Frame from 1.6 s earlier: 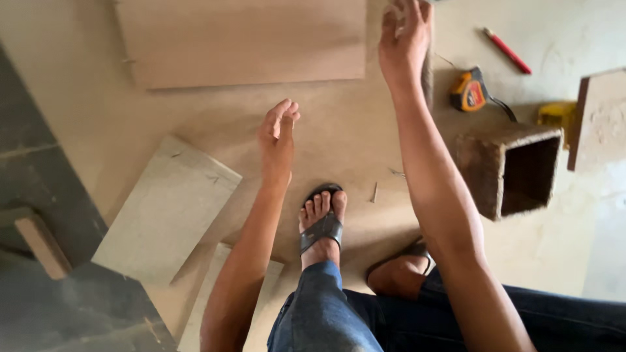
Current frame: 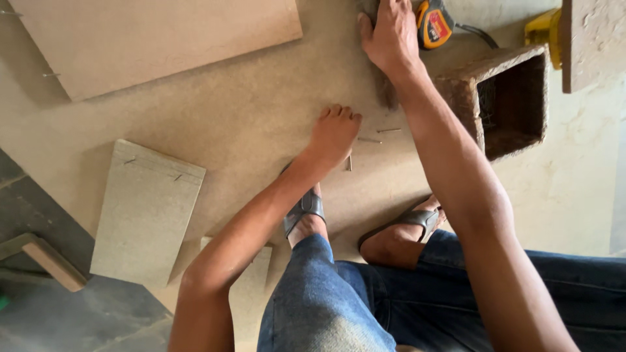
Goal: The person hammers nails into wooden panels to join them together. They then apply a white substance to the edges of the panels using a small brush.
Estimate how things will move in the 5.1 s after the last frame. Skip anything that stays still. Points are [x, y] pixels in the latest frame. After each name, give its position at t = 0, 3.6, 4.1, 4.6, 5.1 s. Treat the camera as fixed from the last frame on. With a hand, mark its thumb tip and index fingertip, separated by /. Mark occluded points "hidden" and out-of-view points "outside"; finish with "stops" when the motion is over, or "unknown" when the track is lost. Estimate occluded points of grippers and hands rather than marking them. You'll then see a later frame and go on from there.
hammer with wooden handle: [379, 44] outside outside stops
right hand: [359, 10]/outside outside stops

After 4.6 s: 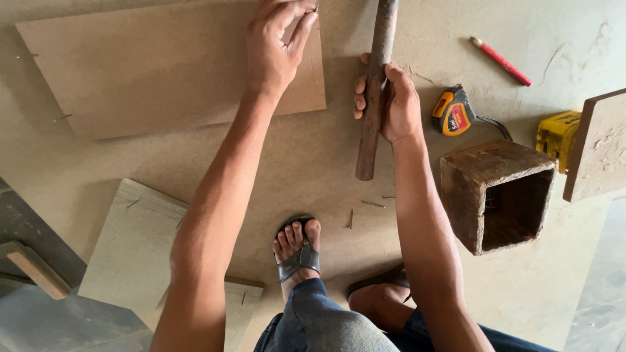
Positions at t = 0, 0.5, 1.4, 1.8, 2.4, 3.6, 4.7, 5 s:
hammer with wooden handle: [379, 73] [377, 73] [378, 74] [379, 74] [393, 54] [373, 63] [411, 60] [372, 67]
right hand: [392, 66]/[365, 57] [391, 65]/[364, 57] [394, 65]/[366, 56] [387, 69]/[369, 55] [397, 110]/[411, 96] [381, 110]/[400, 98] [402, 119]/[428, 103] [379, 107]/[398, 97]

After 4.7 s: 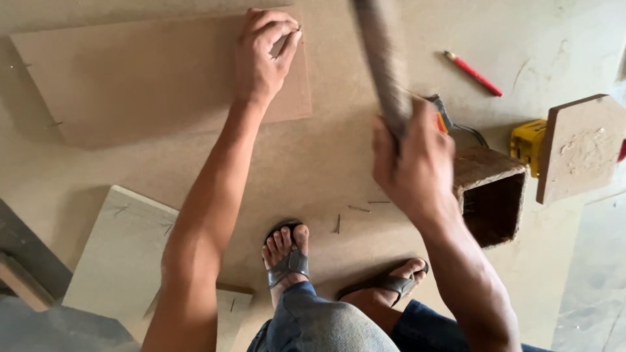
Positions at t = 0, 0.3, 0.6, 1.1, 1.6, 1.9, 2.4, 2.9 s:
hammer with wooden handle: [386, 73] [353, 80] [395, 89] [378, 82] [372, 83] [347, 82] [375, 84] [378, 131]
left hand: [298, 30]/[294, 28] [297, 31]/[292, 30] [297, 30]/[293, 30] [298, 39]/[294, 38] [297, 26]/[292, 24] [299, 25]/[293, 23] [299, 40]/[295, 40] [350, 214]/[357, 209]
right hand: [380, 126]/[403, 112] [360, 116]/[378, 106] [371, 129]/[392, 116] [367, 98]/[374, 105] [361, 101]/[372, 101] [354, 116]/[370, 104] [362, 87]/[364, 100] [369, 93]/[363, 111]

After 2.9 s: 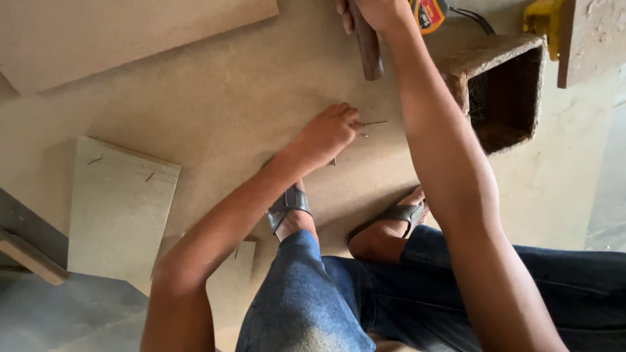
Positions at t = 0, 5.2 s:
hammer with wooden handle: [364, 29] [349, 20]
right hand: outside/[343, 6] outside

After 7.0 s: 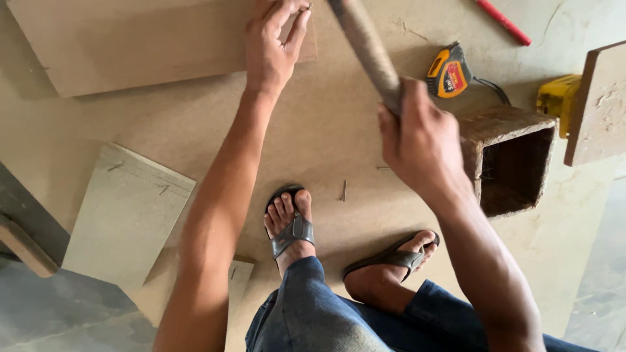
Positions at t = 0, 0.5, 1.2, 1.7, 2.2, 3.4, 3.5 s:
hammer with wooden handle: [374, 59] [360, 50] [404, 49] [427, 67] [437, 91] [420, 116] [422, 91]
right hand: [383, 109]/[401, 89] [373, 105]/[392, 88] [390, 124]/[415, 103] [386, 127]/[410, 107] [382, 125]/[409, 106] [396, 87]/[419, 61] [387, 138]/[397, 117]

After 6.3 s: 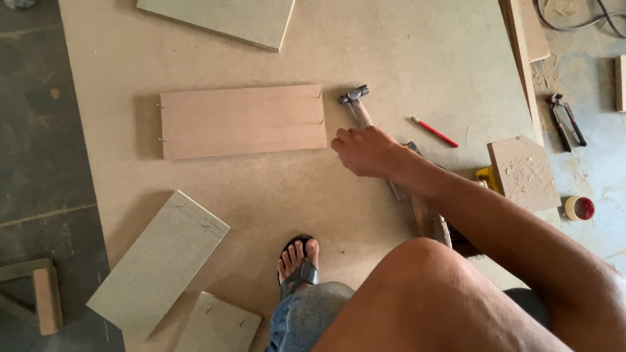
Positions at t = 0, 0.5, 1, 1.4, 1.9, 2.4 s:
rusty square nail box: [442, 227] [442, 227] [442, 227] [456, 242] [501, 286] hidden
right hand: [343, 156]/[346, 148] [355, 155]/[360, 150] [422, 146]/[424, 127] [431, 248]/[456, 218] [419, 191]/[431, 171] [381, 162]/[382, 130]

